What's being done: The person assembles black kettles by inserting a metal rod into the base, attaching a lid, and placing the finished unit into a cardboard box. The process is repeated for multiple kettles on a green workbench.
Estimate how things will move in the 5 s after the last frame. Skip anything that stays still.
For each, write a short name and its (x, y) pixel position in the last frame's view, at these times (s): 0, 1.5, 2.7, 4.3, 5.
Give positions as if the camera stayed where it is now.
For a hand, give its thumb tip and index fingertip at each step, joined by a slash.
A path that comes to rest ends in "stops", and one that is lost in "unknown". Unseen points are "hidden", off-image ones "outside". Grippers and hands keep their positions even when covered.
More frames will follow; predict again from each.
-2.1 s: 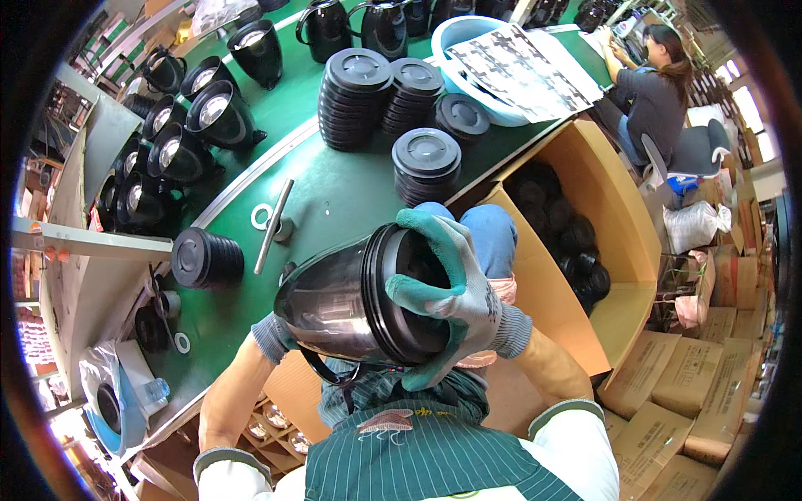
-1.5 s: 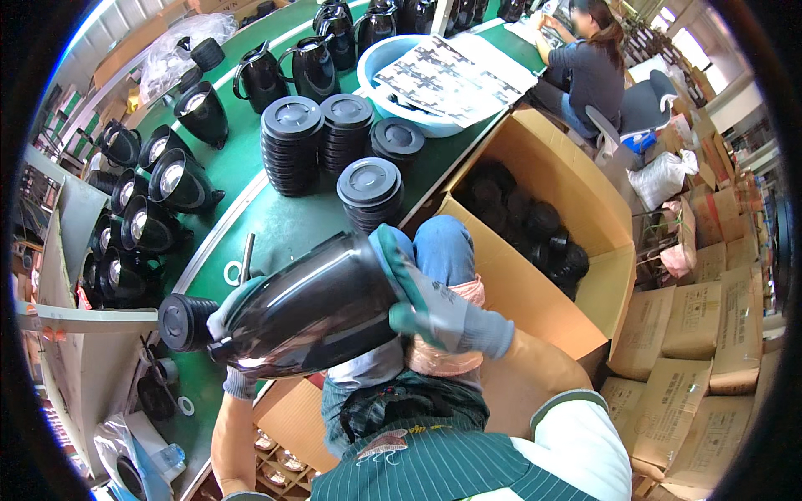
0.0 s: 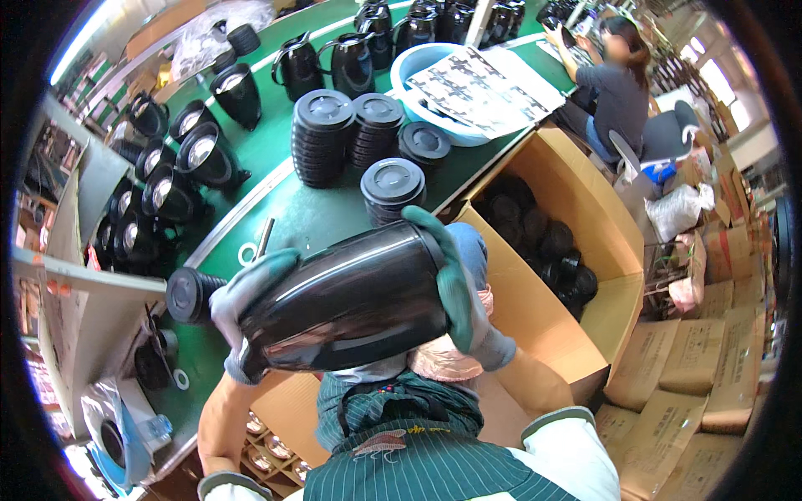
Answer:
black kettle: (345, 301) (327, 308) (225, 97) (306, 51) (306, 51)
black kettle: (237, 96) (237, 96) (237, 96) (291, 287) (287, 296)
round black base lid: (435, 276) (405, 288) hidden hidden hidden
left hand: (292, 302)/(295, 272) (304, 328)/(297, 292) (193, 109)/(195, 85) (220, 315)/(203, 272) (288, 311)/(292, 286)
right hand: (434, 301)/(412, 231) (409, 318)/(393, 229) (390, 260)/(352, 269) (349, 327)/(344, 284) (308, 191)/(305, 149)

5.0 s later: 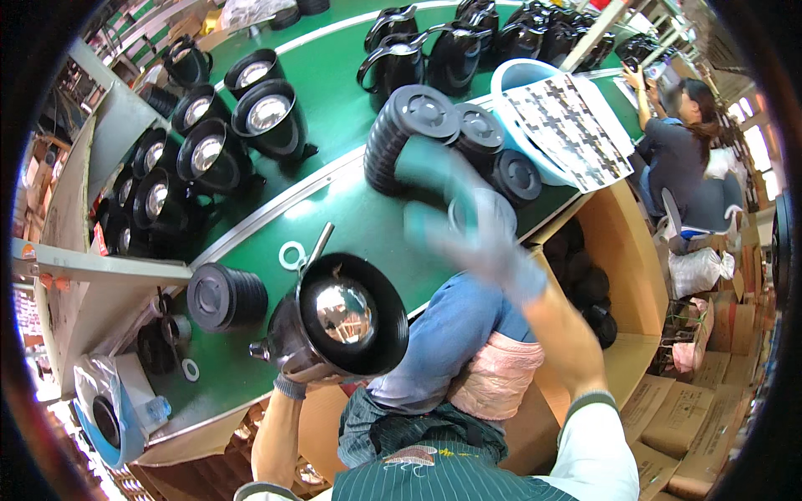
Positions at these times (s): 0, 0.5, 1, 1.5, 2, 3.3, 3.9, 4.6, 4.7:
black kettle: (336, 321) (332, 318) (359, 332) (373, 322) (374, 315) (368, 322) (372, 324) (419, 348) (454, 363)
round black base lid: hidden (396, 275) (467, 364) (500, 347) (500, 327) (458, 339) (497, 363) (521, 346) (516, 352)
left hand: (334, 335)/(339, 304) (348, 338)/(348, 301) (348, 352)/(361, 324) (345, 327)/(346, 303) (352, 332)/(330, 288) (313, 330)/(318, 296) (317, 327)/(321, 302) (389, 371)/(393, 323) (429, 386)/(438, 340)
right hand: (412, 235)/(410, 173) (406, 342)/(396, 203) (445, 433)/(474, 344) (488, 355)/(497, 293) (500, 317)/(487, 265) (465, 354)/(478, 276) (511, 415)/(503, 287) (521, 327)/(493, 293) (552, 338)/(525, 298)

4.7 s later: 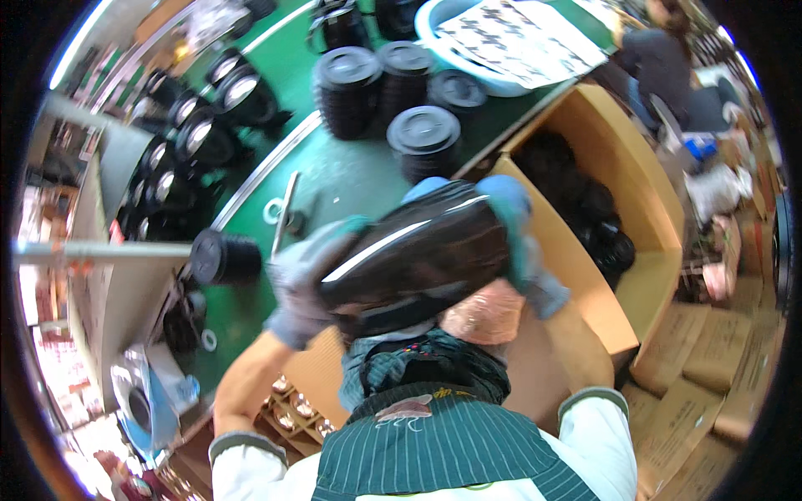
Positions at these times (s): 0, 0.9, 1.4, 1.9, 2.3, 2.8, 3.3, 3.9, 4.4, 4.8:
black kettle: (411, 263) (440, 323) (434, 314) (429, 305) (432, 314) (468, 221) (247, 8) (304, 35) stops
black kettle: (248, 98) (248, 98) (248, 98) (248, 98) (248, 98) (248, 98) (248, 98) (248, 98) (257, 119) (318, 240)
metal T-handle wrench: (287, 215) (445, 250) (439, 264) (449, 285) (315, 188) (290, 193) stops
round black base lid: (474, 242) (444, 303) (439, 301) (434, 300) (438, 300) hidden hidden hidden hidden hidden
left hand: (373, 277)/(361, 219) (407, 289)/(418, 235) (450, 320)/(438, 274) (433, 233)/(466, 212) (319, 209)/(319, 202) (320, 239)/(289, 199) (243, 54)/(209, 44) (280, 47)/(268, 41) (242, 168)/(239, 145) (275, 296)/(250, 242)
right hand: (492, 207)/(462, 179) (494, 256)/(486, 229) (435, 220)/(431, 200) (487, 292)/(482, 259) (443, 323)/(459, 280) (553, 235)/(540, 203) (455, 105)/(394, 109) (428, 190)/(398, 186) (347, 190)/(333, 111) (374, 271)/(374, 217)

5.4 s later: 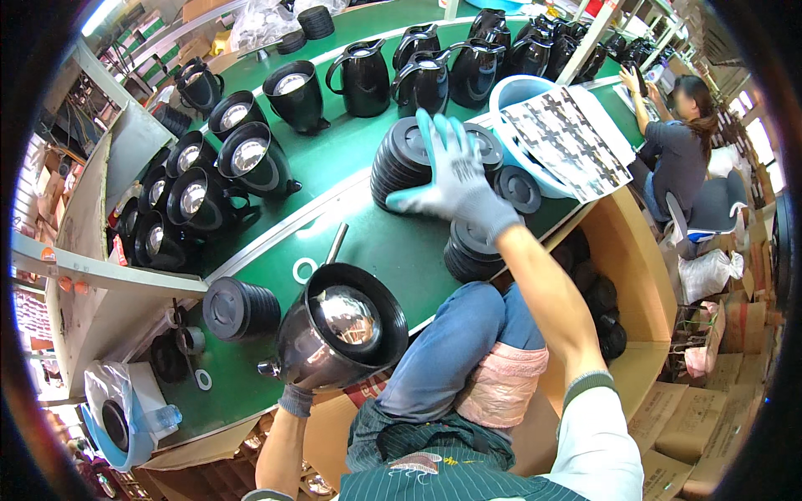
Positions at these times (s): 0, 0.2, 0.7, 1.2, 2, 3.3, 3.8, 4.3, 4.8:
black kettle: (338, 328) (344, 328) (376, 354) (388, 358) (401, 357) (451, 398) (498, 440) (493, 427) (493, 427)
metal T-handle wrench: (336, 245) (336, 245) (336, 245) (336, 245) (336, 245) (336, 245) (336, 245) (480, 359) (494, 375)
round black base lid: (416, 140) (416, 135) (440, 355) (495, 377) (481, 344) (540, 397) (512, 424) (505, 418) (505, 418)
left hand: (334, 348)/(338, 323) (338, 351)/(341, 324) (351, 355)/(369, 333) (333, 364)/(337, 335) (326, 337)/(326, 316) (378, 368)/(369, 333) (340, 291)/(309, 264) (435, 388)/(458, 345) (499, 414)/(488, 379)
right hand: (398, 201)/(428, 116) (394, 172)/(408, 101) (432, 421)/(421, 314) (461, 442)/(493, 330) (497, 336)/(474, 302) (544, 389)/(518, 329) (501, 440)/(506, 385) (561, 397)/(536, 341) (501, 328)/(470, 319)

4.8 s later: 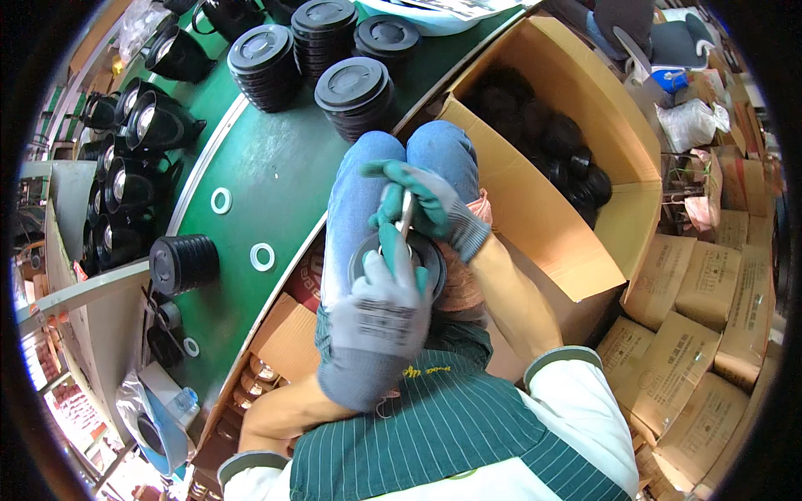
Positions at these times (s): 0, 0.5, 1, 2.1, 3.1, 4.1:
black kettle: (399, 282) (399, 282) (389, 288) (222, 31) (231, 23) (231, 23)
black kettle: (178, 55) (178, 55) (178, 55) (178, 55) (222, 170) (297, 242)
metal T-handle wrench: (403, 225) (374, 246) (257, 194) (213, 199) stops
round black base lid: (397, 267) (397, 267) (380, 268) hidden hidden hidden
left hand: (420, 272)/(383, 228) (382, 165)/(409, 167) (257, 222)/(266, 218) (227, 37)/(209, 24) (139, 237)/(133, 192) (297, 264)/(290, 237)
right hand: (398, 170)/(366, 173) (421, 348)/(406, 339) (400, 327)/(396, 246) (323, 167)/(298, 182) (234, 190)/(174, 144) (326, 112)/(345, 52)

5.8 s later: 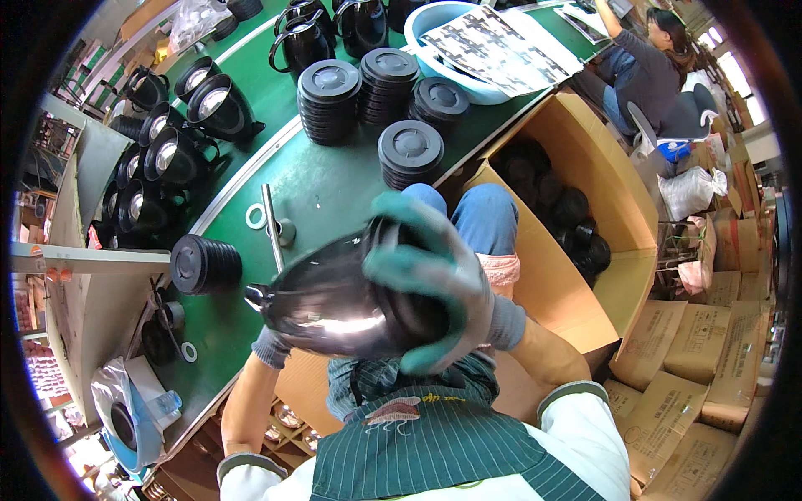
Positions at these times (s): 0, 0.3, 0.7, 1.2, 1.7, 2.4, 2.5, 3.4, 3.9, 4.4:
black kettle: (336, 298) (338, 280) (343, 266) (351, 269) (344, 256) (362, 267) (369, 270) (346, 238) (255, 35) (268, 46)
round black base lid: (411, 286) (423, 256) (430, 239) (433, 244) (434, 232) (464, 248) (465, 254) hidden hidden hidden
left hand: (302, 293)/(319, 267) (267, 278)/(265, 263) (271, 265)/(265, 239) (277, 275)/(280, 246) (274, 261)/(262, 229) (293, 259)/(287, 232) (312, 263)/(307, 233) (285, 239)/(279, 180) (246, 19)/(226, 20) (240, 108)/(226, 91)
right hand: (405, 352)/(384, 252) (421, 263)/(409, 216) (423, 217)/(401, 184) (418, 246)/(404, 210) (434, 231)/(420, 183) (467, 246)/(438, 192) (471, 240)/(442, 200) (445, 200)/(420, 173) (413, 211)/(382, 206) (397, 234)/(376, 210)

